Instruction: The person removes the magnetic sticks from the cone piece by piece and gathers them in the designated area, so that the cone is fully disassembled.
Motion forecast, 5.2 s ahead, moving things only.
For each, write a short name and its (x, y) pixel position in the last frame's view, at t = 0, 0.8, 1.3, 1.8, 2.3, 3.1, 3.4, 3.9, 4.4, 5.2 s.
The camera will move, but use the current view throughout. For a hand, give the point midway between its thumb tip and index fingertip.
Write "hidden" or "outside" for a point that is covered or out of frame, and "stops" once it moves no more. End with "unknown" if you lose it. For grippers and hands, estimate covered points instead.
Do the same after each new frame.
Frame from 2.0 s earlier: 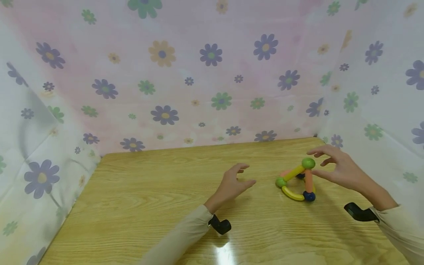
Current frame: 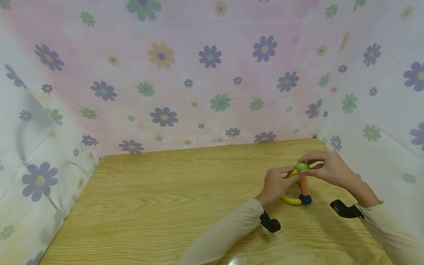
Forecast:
green magnetic ball: (303, 167) (303, 166) (303, 165) (304, 161) (311, 156) (307, 158) (305, 161) (302, 165) stops
right hand: (304, 168) (306, 165) (309, 163) (310, 159) (312, 155) (310, 157) (309, 160) (305, 165) (304, 165) (308, 163)

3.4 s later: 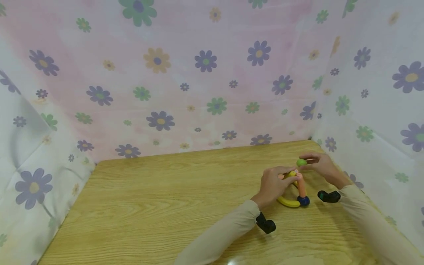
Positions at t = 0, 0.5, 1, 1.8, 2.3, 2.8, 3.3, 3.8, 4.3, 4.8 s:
orange straight magnetic stick: (296, 172) (293, 172) (292, 172) (292, 173) (292, 173) (292, 173) (292, 173) (292, 173) (288, 175) (288, 175)
orange straight magnetic stick: (301, 185) (298, 186) (297, 186) (297, 186) (297, 187) (297, 187) (297, 187) (299, 187) (303, 189) (311, 193)
yellow straight magnetic stick: (291, 175) (287, 176) (286, 175) (286, 175) (285, 176) (285, 176) (285, 176) (285, 176) (283, 176) (280, 175)
left hand: (304, 173) (300, 173) (299, 174) (299, 173) (299, 174) (299, 173) (299, 174) (296, 176) (294, 176) (291, 175)
right hand: (305, 162) (302, 166) (301, 167) (304, 164) (307, 165) (303, 176) (300, 183) (301, 183) (307, 187) (315, 192)

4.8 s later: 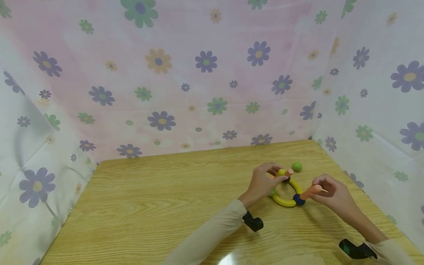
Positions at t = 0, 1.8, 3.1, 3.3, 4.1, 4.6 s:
orange straight magnetic stick: (290, 173) (290, 173) (281, 170) (280, 167) (282, 165) (282, 169)
orange straight magnetic stick: (311, 192) (313, 212) (316, 215) (316, 215) (309, 224) (296, 227)
yellow straight magnetic stick: (280, 174) (252, 194) (242, 199) (242, 199) (242, 192) (238, 186)
ring of curved magnetic sticks and balls: (286, 192) (286, 192) (282, 192) (282, 192) (281, 195) (276, 195)
left hand: (291, 174) (257, 195) (283, 199) (288, 200) (283, 204) (274, 203)
right hand: (315, 191) (321, 217) (284, 165) (283, 161) (286, 159) (287, 166)

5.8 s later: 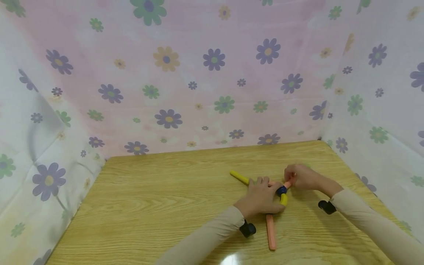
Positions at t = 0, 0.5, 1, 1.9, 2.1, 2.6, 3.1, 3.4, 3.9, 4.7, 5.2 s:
orange straight magnetic stick: (289, 183) (290, 190) (291, 194) (293, 195) (292, 196) (298, 190) (313, 185) (321, 179) (329, 173) stops
orange straight magnetic stick: (271, 231) (255, 227) (250, 227) (251, 228) (251, 229) (250, 229) (251, 229) (251, 229) (251, 229) (251, 229) (256, 233)
ring of curved magnetic sticks and balls: (273, 198) (266, 197) stops
left hand: (289, 197) (284, 200) (283, 202) stops
right hand: (296, 182) (294, 188) (295, 193) (297, 195) (296, 195) (301, 189) (316, 184) (325, 179) (331, 173) (333, 171) (332, 168)

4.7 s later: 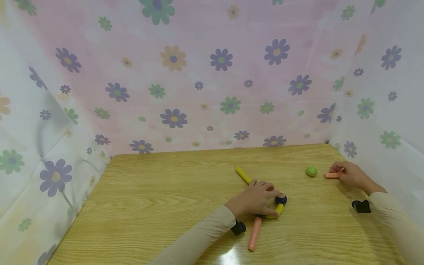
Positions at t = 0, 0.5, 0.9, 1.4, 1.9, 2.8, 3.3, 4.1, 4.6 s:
orange straight magnetic stick: (255, 233) (260, 236) (269, 240) (284, 240) (288, 231) (292, 223) (290, 212) (289, 200) (289, 201)
yellow straight magnetic stick: (244, 176) (242, 177) (236, 182) (227, 192) (224, 200) (232, 213) (236, 221) (242, 237) (243, 239)
ring of curved magnetic sticks and balls: (269, 202) (269, 203) (269, 203) (266, 204) (263, 202) (259, 202) stops
left hand: (288, 208) (286, 207) (286, 205) (283, 201) (279, 197) (272, 196) (267, 199) (276, 211) (276, 211)
right hand: (340, 176) (339, 173) (334, 172) (329, 176) (311, 188) (289, 216) (291, 211) (290, 202) (289, 203)

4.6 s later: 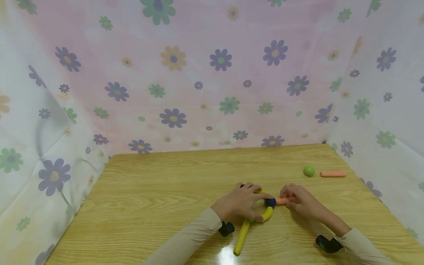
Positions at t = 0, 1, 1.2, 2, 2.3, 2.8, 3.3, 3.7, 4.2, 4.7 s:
orange straight magnetic stick: (288, 200) (300, 194) (305, 194) (328, 191) (336, 189) (342, 186) (341, 184) stops
yellow straight magnetic stick: (242, 238) (242, 238) (242, 238) (243, 238) (243, 238) (244, 238) (244, 239) (247, 240) (252, 242) (264, 242)
left hand: (274, 210) (274, 209) (274, 209) (274, 210) (274, 209) (275, 210) (275, 209) (274, 209) (275, 208) (269, 200)
right hand: (287, 202) (300, 195) (307, 194) (328, 189) (336, 190) (341, 185) (338, 184) (341, 183) (342, 183) (333, 180)

